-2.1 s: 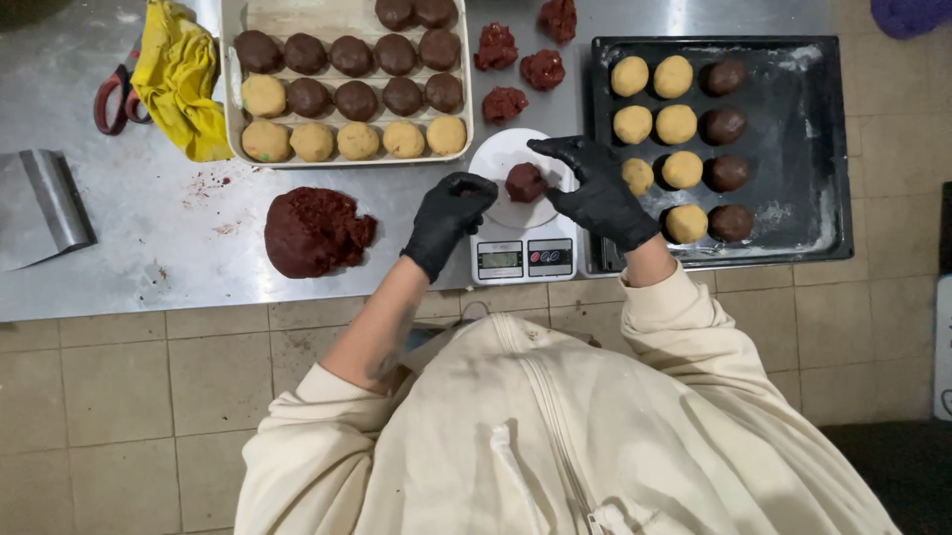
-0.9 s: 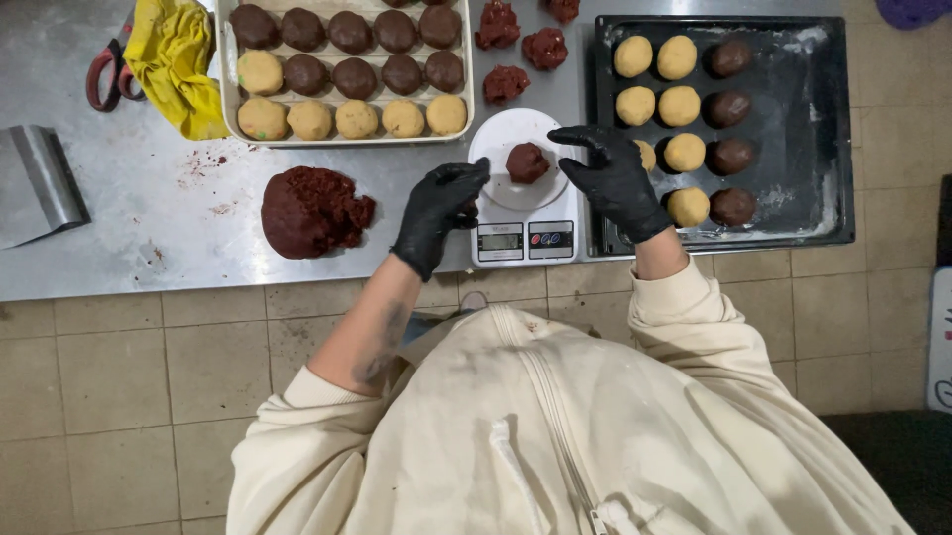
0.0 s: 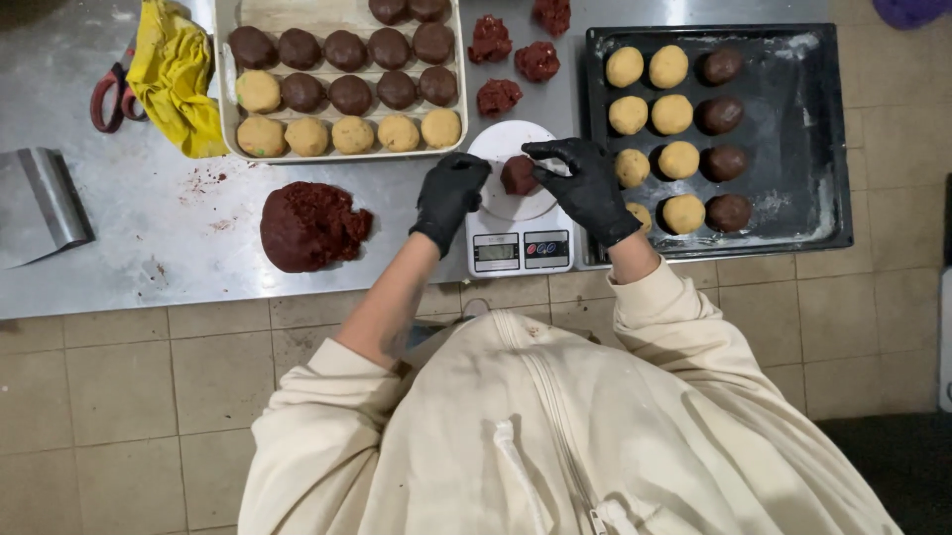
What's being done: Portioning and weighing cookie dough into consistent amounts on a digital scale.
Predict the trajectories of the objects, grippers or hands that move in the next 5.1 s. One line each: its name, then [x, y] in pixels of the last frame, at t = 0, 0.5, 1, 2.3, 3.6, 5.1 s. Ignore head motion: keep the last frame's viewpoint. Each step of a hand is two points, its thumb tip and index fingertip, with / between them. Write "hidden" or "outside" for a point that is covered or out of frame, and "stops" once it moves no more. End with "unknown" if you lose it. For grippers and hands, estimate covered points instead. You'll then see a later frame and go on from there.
small chunk of red dough: hidden [400, 216] [395, 225] [391, 241] hidden [391, 220]
left hand: [486, 168]/[487, 174] [389, 198]/[405, 181] [372, 201]/[399, 199] [375, 180]/[402, 191] [484, 180]/[491, 195] [382, 192]/[397, 176]
right hand: [536, 173]/[529, 154] [582, 182]/[559, 138] [584, 181]/[565, 145] [553, 183]/[543, 156] [537, 181]/[522, 157] [591, 169]/[571, 137]

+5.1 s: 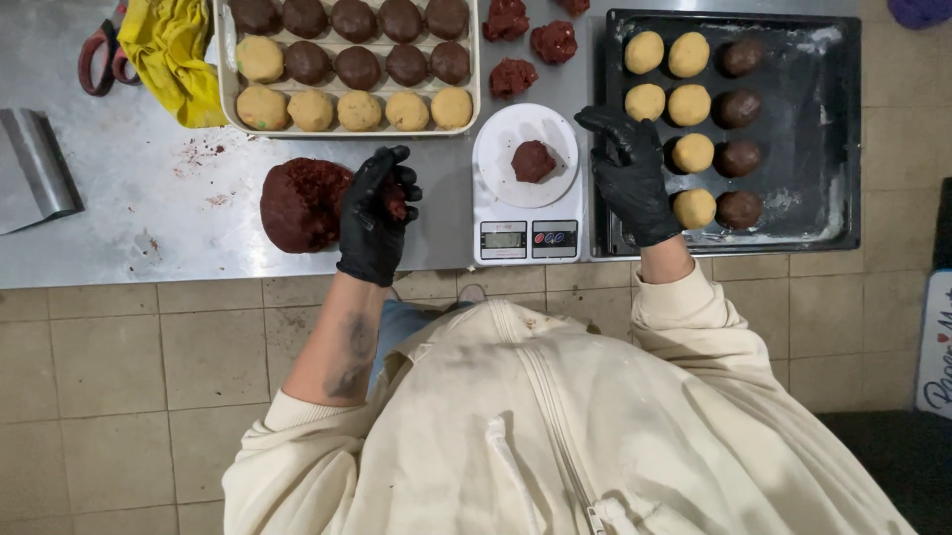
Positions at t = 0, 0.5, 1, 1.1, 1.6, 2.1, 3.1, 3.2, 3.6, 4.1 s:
red dough portion: [533, 162] [542, 162] [618, 81] [601, 87] [563, 87] stops
red dough portion: hidden hidden hidden hidden hidden hidden [540, 167] [531, 170] [503, 184] [545, 151]
small chunk of red dough: [394, 201] [368, 211] [340, 222] [343, 220] [349, 215] [397, 203] [485, 182] [491, 181] [481, 180] [468, 177]
left hand: [386, 171]/[402, 154] [329, 184]/[287, 152] [277, 179]/[320, 175] [267, 179]/[316, 188] [328, 188]/[335, 177] [386, 195]/[388, 184] [472, 168]/[475, 157] [476, 169]/[479, 159] [476, 178]/[484, 159] [444, 170]/[455, 152]
right hand: [602, 156]/[584, 123] [530, 192]/[540, 132] [587, 99]/[607, 60] [588, 106]/[599, 61] [409, 255]/[399, 165] [417, 219]/[425, 180] [526, 191]/[523, 156] [516, 193]/[516, 149] [492, 206]/[489, 166] [528, 168]/[531, 137]

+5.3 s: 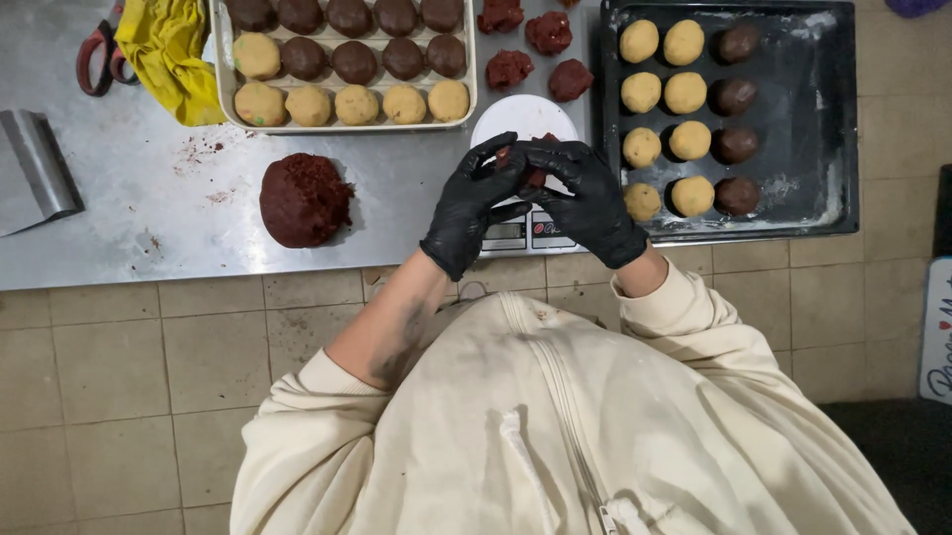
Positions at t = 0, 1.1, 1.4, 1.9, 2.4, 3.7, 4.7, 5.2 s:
red dough portion: [540, 160] [556, 136] outside outside outside stops
red dough portion: hidden hidden hidden hidden hidden [500, 190] [569, 161] [549, 156]
small chunk of red dough: [504, 158] [396, 180] [348, 243] [312, 246] [326, 204] [469, 218] [504, 205] [475, 202]
left hand: [513, 162]/[511, 136] [381, 184]/[377, 154] [351, 244]/[340, 217] [296, 243]/[290, 220] [338, 206]/[319, 179] [450, 194]/[467, 176] [497, 207]/[499, 182] [463, 195]/[469, 173]
right hand: [524, 192]/[527, 152] [543, 152]/[540, 141] outside outside [363, 211]/[336, 141] [485, 214]/[488, 166] [558, 160]/[573, 121] [535, 175]/[538, 126]

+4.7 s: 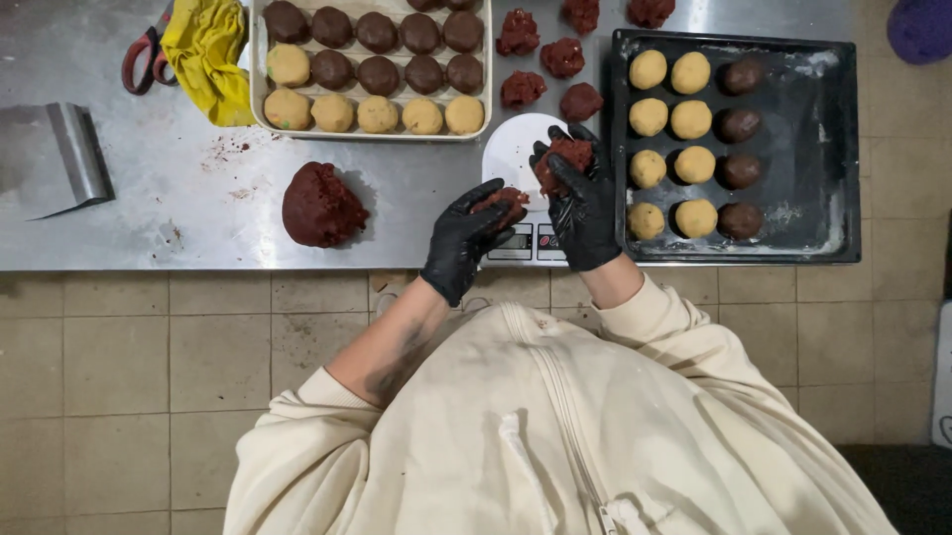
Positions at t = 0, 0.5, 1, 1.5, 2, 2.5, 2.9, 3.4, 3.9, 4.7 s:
red dough portion: [565, 163] [547, 159] [550, 141] [550, 141] [550, 141] [551, 153] [547, 156] [555, 154] stops
small chunk of red dough: [503, 207] [475, 201] [503, 199] [518, 187] [517, 191] [501, 180] [485, 184] [473, 189] [464, 190] [457, 197]
left hand: [496, 207]/[500, 185] [463, 193]/[471, 174] [481, 188]/[498, 166] [504, 169]/[518, 162] [505, 175]/[513, 167] [494, 171]/[504, 157] [478, 176]/[486, 160] [463, 180]/[471, 163] [454, 181]/[461, 163] [446, 188]/[454, 169]
right hand: [555, 164]/[572, 127] [534, 179]/[538, 131] [529, 205]/[536, 158] [518, 200]/[519, 156] [522, 201]/[525, 163] [568, 158]/[570, 132] [559, 155]/[557, 133] [609, 129]/[604, 111] [636, 129]/[637, 114] [598, 141]/[595, 124]

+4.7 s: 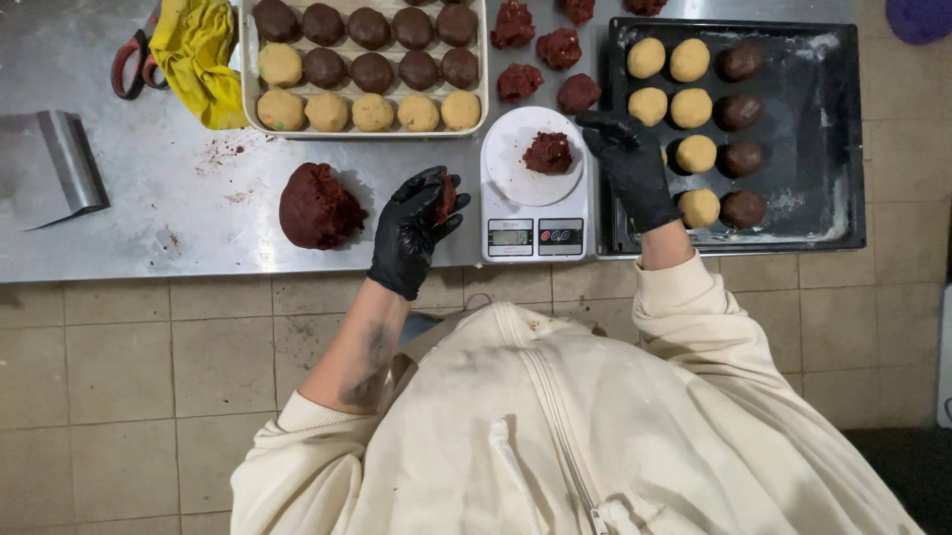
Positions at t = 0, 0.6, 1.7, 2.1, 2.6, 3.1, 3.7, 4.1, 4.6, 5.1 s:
red dough portion: [547, 153] [541, 154] [544, 154] [544, 154] [544, 154] [556, 156] [510, 186] [490, 201] [509, 189] [509, 189]
red dough portion: hidden hidden hidden hidden hidden hidden hidden hidden [390, 201] [435, 179]
small chunk of red dough: [445, 199] [466, 206] [460, 206] [433, 201] [423, 205] [407, 210] [366, 217] [342, 224] [382, 234] [378, 227]
left hand: [432, 190]/[441, 169] [457, 189]/[464, 173] [450, 190]/[460, 168] [413, 183]/[430, 162] [403, 184]/[417, 166] [389, 192]/[400, 173] [339, 199]/[354, 176] [313, 204]/[328, 191] [364, 213]/[370, 200] [368, 211]/[370, 198]
right hand: [587, 136]/[584, 119] [558, 163]/[559, 131] [566, 176]/[567, 112] [601, 149]/[608, 98] [605, 149]/[599, 106] [547, 180]/[553, 120] [512, 203]/[492, 165] [466, 229]/[462, 165] [398, 237]/[378, 197] [438, 193]/[434, 169]

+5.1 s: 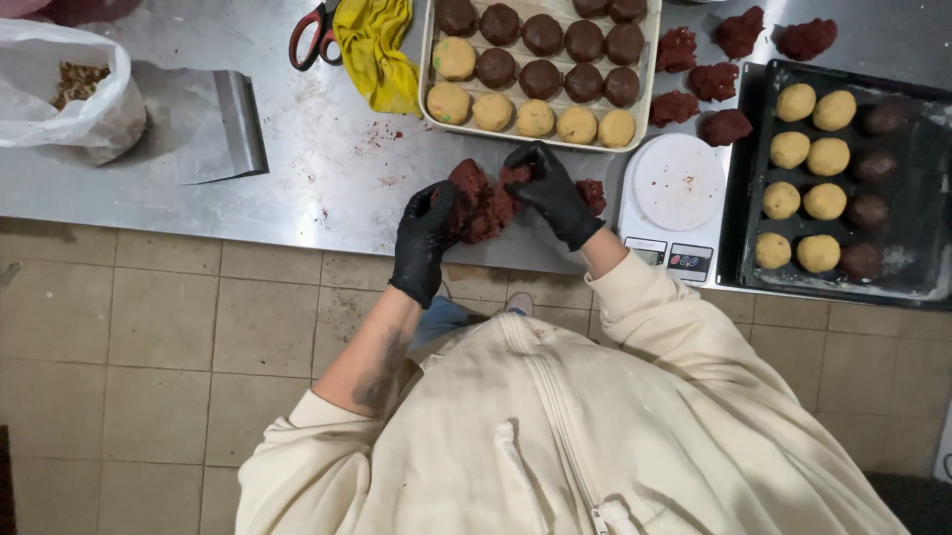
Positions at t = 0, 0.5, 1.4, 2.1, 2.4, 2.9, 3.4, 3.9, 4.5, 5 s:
red dough portion: [515, 175] [563, 171] [674, 162] [632, 171] stops
small chunk of red dough: [451, 213] [525, 204] [552, 200] [549, 201] [547, 201] [541, 199] [539, 196] stops
left hand: [446, 196]/[447, 183] [539, 206]/[536, 187] [548, 196]/[552, 173] [540, 193]/[548, 171] [541, 192]/[551, 171] [536, 190]/[542, 166] [534, 188]/[538, 167] stops
right hand: [512, 189]/[512, 165] [558, 192]/[567, 140] [660, 184]/[681, 132] [700, 178]/[713, 132] [686, 177]/[696, 147] [679, 174]/[691, 147] [648, 191]/[660, 167] [639, 185]/[650, 172] [635, 178]/[643, 171] [651, 180]/[659, 166]

